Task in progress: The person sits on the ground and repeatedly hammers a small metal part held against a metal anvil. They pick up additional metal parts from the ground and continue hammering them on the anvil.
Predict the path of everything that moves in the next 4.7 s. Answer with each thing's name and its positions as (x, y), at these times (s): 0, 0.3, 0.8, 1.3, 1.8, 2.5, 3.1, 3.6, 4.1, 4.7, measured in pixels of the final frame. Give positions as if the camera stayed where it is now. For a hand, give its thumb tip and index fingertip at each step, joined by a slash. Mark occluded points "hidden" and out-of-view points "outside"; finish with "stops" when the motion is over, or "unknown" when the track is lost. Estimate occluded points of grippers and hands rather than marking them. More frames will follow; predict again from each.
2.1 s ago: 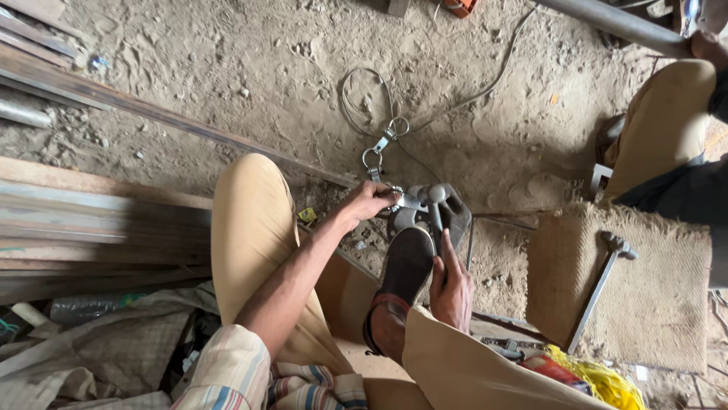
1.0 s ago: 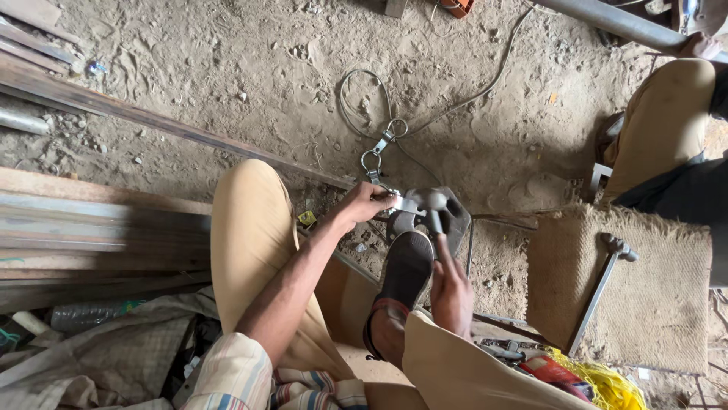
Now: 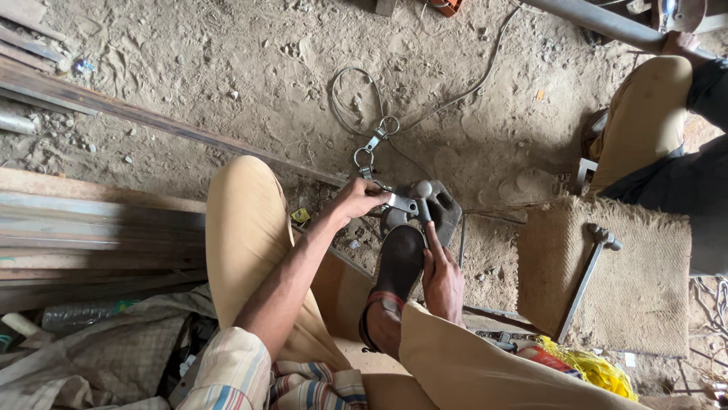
ball-peen hammer: (428, 220) (439, 222) (427, 227) (434, 225) (430, 218) (428, 214) (427, 215) (464, 213) (448, 217) (430, 215)
shiny metal bracket with hole: (395, 200) (398, 197) (394, 195) (394, 196) (392, 190) (390, 188) (388, 186) (391, 184) (401, 186) (388, 188)
left hand: (388, 199)/(383, 196) (391, 195)/(389, 194) (392, 193)/(388, 195) (391, 191)/(388, 199) (389, 187)/(387, 196) (386, 184)/(385, 193) (386, 181)/(384, 189) (383, 181)/(382, 187) (395, 186)/(392, 188) (383, 186)/(382, 192)
right hand: (429, 251)/(433, 222) (438, 256)/(445, 230) (429, 260)/(432, 231) (436, 259)/(441, 232) (431, 251)/(436, 225) (430, 247)/(433, 218) (430, 248)/(432, 218) (462, 248)/(474, 221) (451, 250)/(455, 216) (434, 253)/(437, 223)

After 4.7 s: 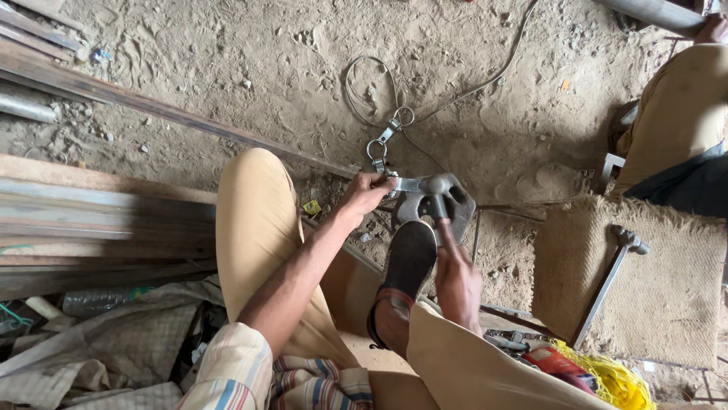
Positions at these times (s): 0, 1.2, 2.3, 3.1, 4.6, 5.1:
ball-peen hammer: (441, 213) (453, 247) (446, 222) (446, 232) (482, 232) (453, 224)
left hand: (395, 182)/(393, 187) (381, 172)/(383, 182) (398, 189)/(395, 189) (399, 191)/(395, 191) (400, 183)/(395, 180) (399, 184)/(396, 187)
right hand: (445, 252)/(448, 222) (455, 282)/(461, 249) (448, 261)/(454, 228) (447, 268)/(454, 238) (472, 263)/(487, 240) (450, 264)/(459, 236)

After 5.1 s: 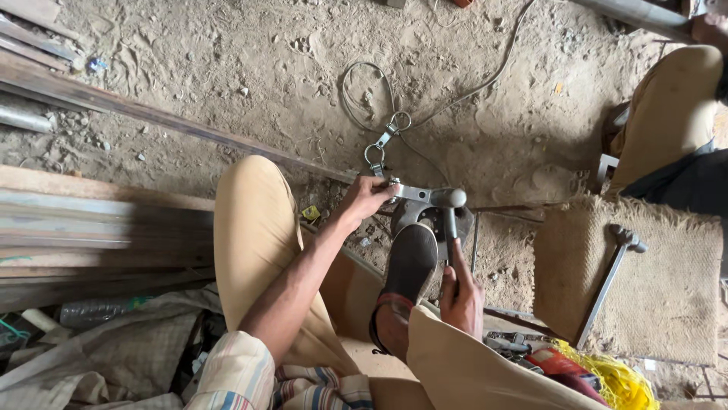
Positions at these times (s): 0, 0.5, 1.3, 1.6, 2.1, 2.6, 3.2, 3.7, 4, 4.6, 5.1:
ball-peen hammer: (452, 229) (448, 228) (446, 231) (447, 226) (442, 226) (456, 220) (436, 227) (445, 231) (440, 231) (441, 229) (455, 228)
left hand: (397, 189)/(393, 192) (399, 189)/(396, 193) (401, 193)/(394, 198) (401, 194)/(394, 198) (401, 196)/(398, 196) (386, 194)/(379, 198) (391, 191)/(390, 195) (391, 192)/(388, 200) stops
right hand: (450, 269)/(458, 240) (445, 265)/(455, 237) (443, 269)/(452, 240) (450, 268)/(457, 237) (444, 266)/(451, 237) (457, 262)/(466, 231) (436, 265)/(443, 235) (446, 268)/(453, 239) (443, 267)/(447, 239) (440, 264)/(447, 236) (453, 264)/(467, 234)

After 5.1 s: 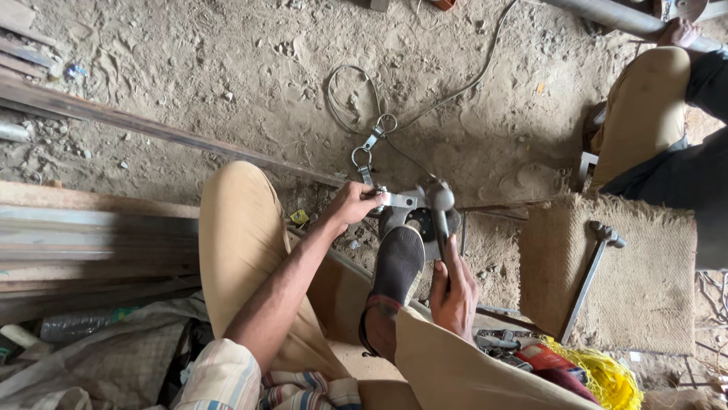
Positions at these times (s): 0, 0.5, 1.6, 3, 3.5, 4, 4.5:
ball-peen hammer: (442, 229) (432, 228) (442, 233) (426, 225) (425, 228) (434, 227) (428, 219)
right hand: (442, 263)/(454, 234) (435, 267)/(440, 237) (441, 270)/(452, 242) (426, 261)/(432, 233) (427, 264)/(432, 238) (436, 261)/(443, 236) (428, 254)/(435, 225)

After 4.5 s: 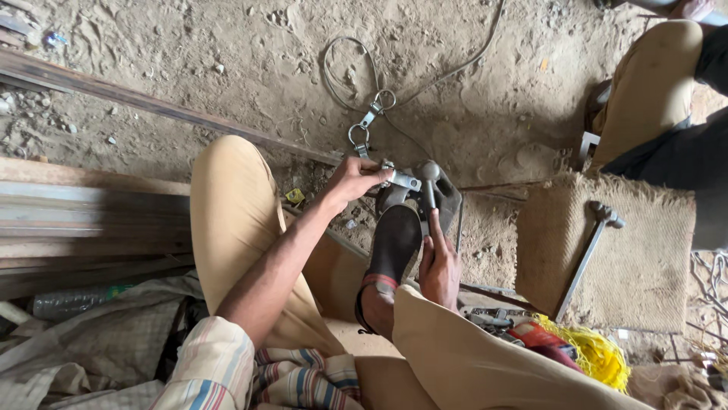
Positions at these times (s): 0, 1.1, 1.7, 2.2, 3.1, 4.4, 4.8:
ball-peen hammer: (431, 202) (442, 201) (429, 209) (431, 213) (481, 214) (433, 209) (459, 206)
left hand: (389, 177)/(382, 174) (387, 176)/(368, 164) (388, 181)/(371, 175) (384, 182)/(375, 180) (386, 184)/(383, 183) stops
right hand: (429, 237)/(437, 208) (441, 237)/(451, 209) (428, 245)/(434, 217) (431, 249)/(437, 221) (471, 250)/(489, 224) (432, 248)/(440, 219) (450, 243)/(472, 216)

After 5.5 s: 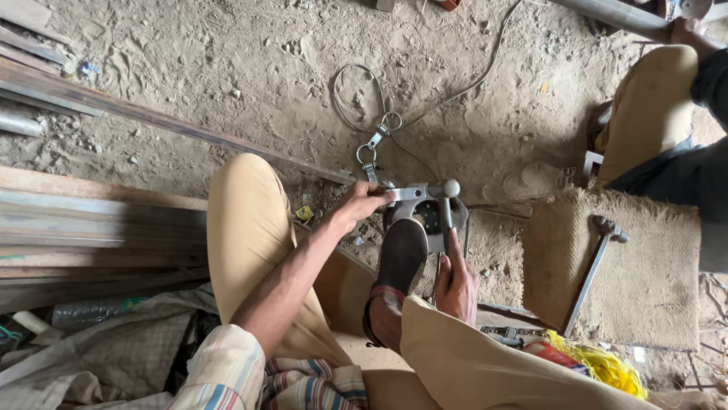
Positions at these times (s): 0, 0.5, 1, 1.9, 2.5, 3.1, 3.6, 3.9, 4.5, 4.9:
ball-peen hammer: (447, 220) (436, 222) (458, 220) (464, 227) (450, 225) (454, 218) (472, 216) (447, 221) (445, 232) (445, 283)
shiny metal bracket with hole: (399, 194) (396, 194) (400, 192) (401, 193) (400, 198) (397, 197) (402, 197) (395, 197) (360, 165) (364, 126)
left hand: (392, 198)/(390, 201) (395, 198)/(392, 199) (393, 195)/(392, 196) (395, 197)/(391, 199) (394, 203)/(389, 206) (389, 201)/(388, 202) (395, 201)/(390, 204) (389, 203)/(390, 201) (349, 166)/(352, 179) (343, 108)/(365, 115)
right hand: (445, 258)/(455, 229) (433, 259)/(443, 229) (456, 258)/(467, 230) (460, 260)/(472, 234) (449, 259)/(457, 232) (451, 259)/(461, 225) (468, 253)/(482, 223) (452, 264)/(456, 230) (443, 267)/(454, 238) (445, 248)/(457, 218)

